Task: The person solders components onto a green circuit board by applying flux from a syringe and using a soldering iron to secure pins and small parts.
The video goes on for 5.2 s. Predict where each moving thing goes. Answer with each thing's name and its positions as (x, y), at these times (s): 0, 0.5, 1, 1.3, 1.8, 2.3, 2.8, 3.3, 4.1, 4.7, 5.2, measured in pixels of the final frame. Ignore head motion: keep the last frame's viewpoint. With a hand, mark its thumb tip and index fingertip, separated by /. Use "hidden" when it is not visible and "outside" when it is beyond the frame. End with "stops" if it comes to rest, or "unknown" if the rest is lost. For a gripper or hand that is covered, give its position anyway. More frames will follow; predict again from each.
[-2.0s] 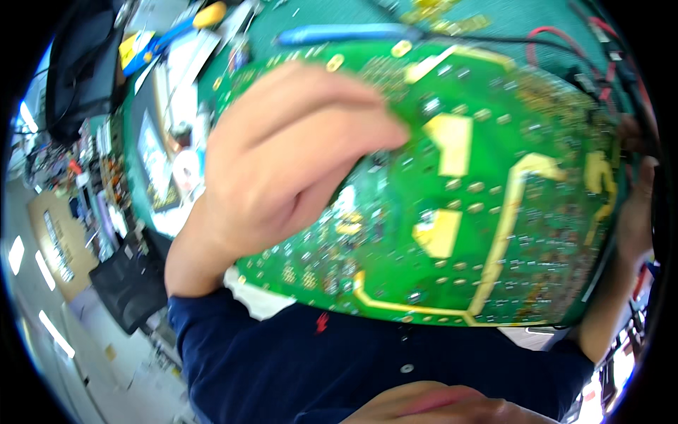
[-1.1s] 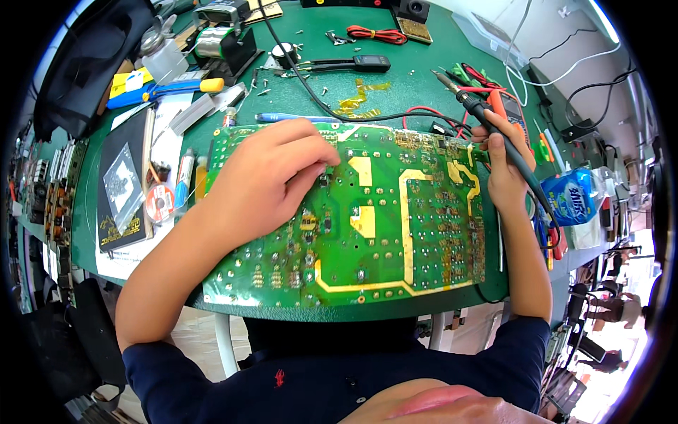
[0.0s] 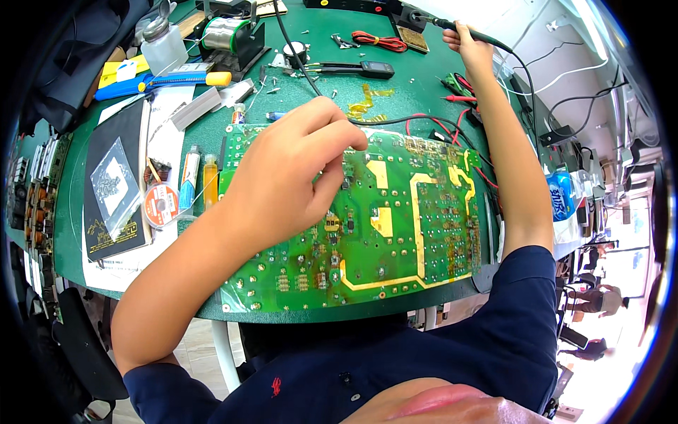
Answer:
green circuit board: (360, 219) (360, 219) (360, 219) (360, 219) (360, 219) (360, 219) (360, 219) (360, 219) (360, 219) (360, 219) (368, 203)
soldering iron: (453, 26) (433, 27) hidden hidden hidden hidden hidden hidden hidden hidden hidden
left hand: (333, 153)/(354, 145) (327, 146)/(347, 134) (335, 143)/(349, 135) (347, 134)/(357, 125) (240, 68)/(250, 63) (168, 181)/(165, 161) (214, 224)/(215, 213) (214, 237)/(210, 211) (223, 233)/(209, 206) (223, 225)/(212, 198) (197, 253)/(195, 226)
right hand: (457, 22)/(453, 23) (431, 17)/(421, 26) (458, 82)/(436, 87) (502, 209)/(494, 197) (503, 208)/(503, 196) (498, 203)/(496, 194) (501, 186)/(501, 180) (491, 155)/(489, 142) (494, 214)/(497, 203) (504, 210)/(509, 205) (471, 232)/(477, 204)

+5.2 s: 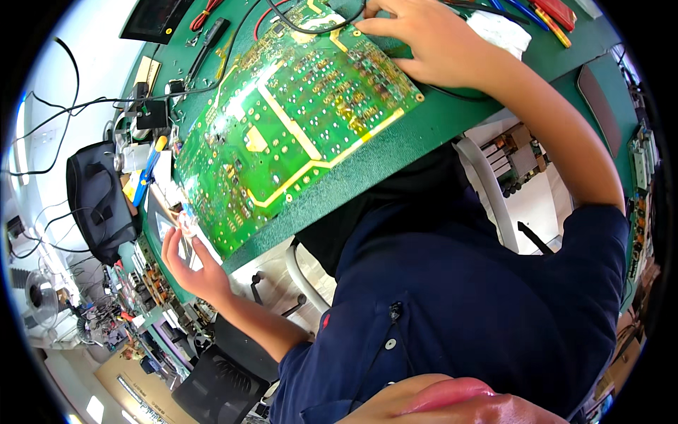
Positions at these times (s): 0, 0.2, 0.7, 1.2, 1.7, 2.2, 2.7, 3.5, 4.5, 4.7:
green circuit board: (278, 122) (272, 119) (267, 121) (269, 125) (257, 142) (232, 148) (241, 147) (254, 146) (269, 147) (269, 147)
left hand: (193, 241)/(178, 232) (284, 216)/(250, 211) (304, 184)/(283, 166) (285, 195)/(270, 181) (283, 193)/(282, 203) (238, 189)/(234, 196) (155, 173)/(146, 183) (287, 205)/(285, 214) (208, 241)/(204, 244) (211, 240)/(207, 245)
right hand: (398, 56)/(365, 26) (387, 54)/(370, 36) (385, 24)/(374, 14) (423, 90)/(342, 46) (416, 99)/(366, 74) (406, 34)/(348, 30) outside (429, 102)/(384, 81) outside outside

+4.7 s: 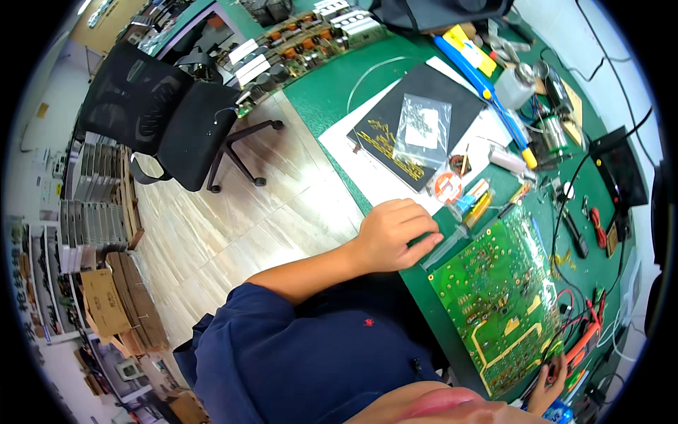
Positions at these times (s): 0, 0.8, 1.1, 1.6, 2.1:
left hand: (435, 236)/(432, 231) (426, 223)/(429, 221) (472, 224)/(476, 218) (514, 252)/(519, 245) (498, 230)/(503, 220)
right hand: (548, 369)/(565, 355) (562, 354)/(568, 346) (559, 400)/(569, 391) (525, 405)/(532, 403) (548, 407)/(558, 401)

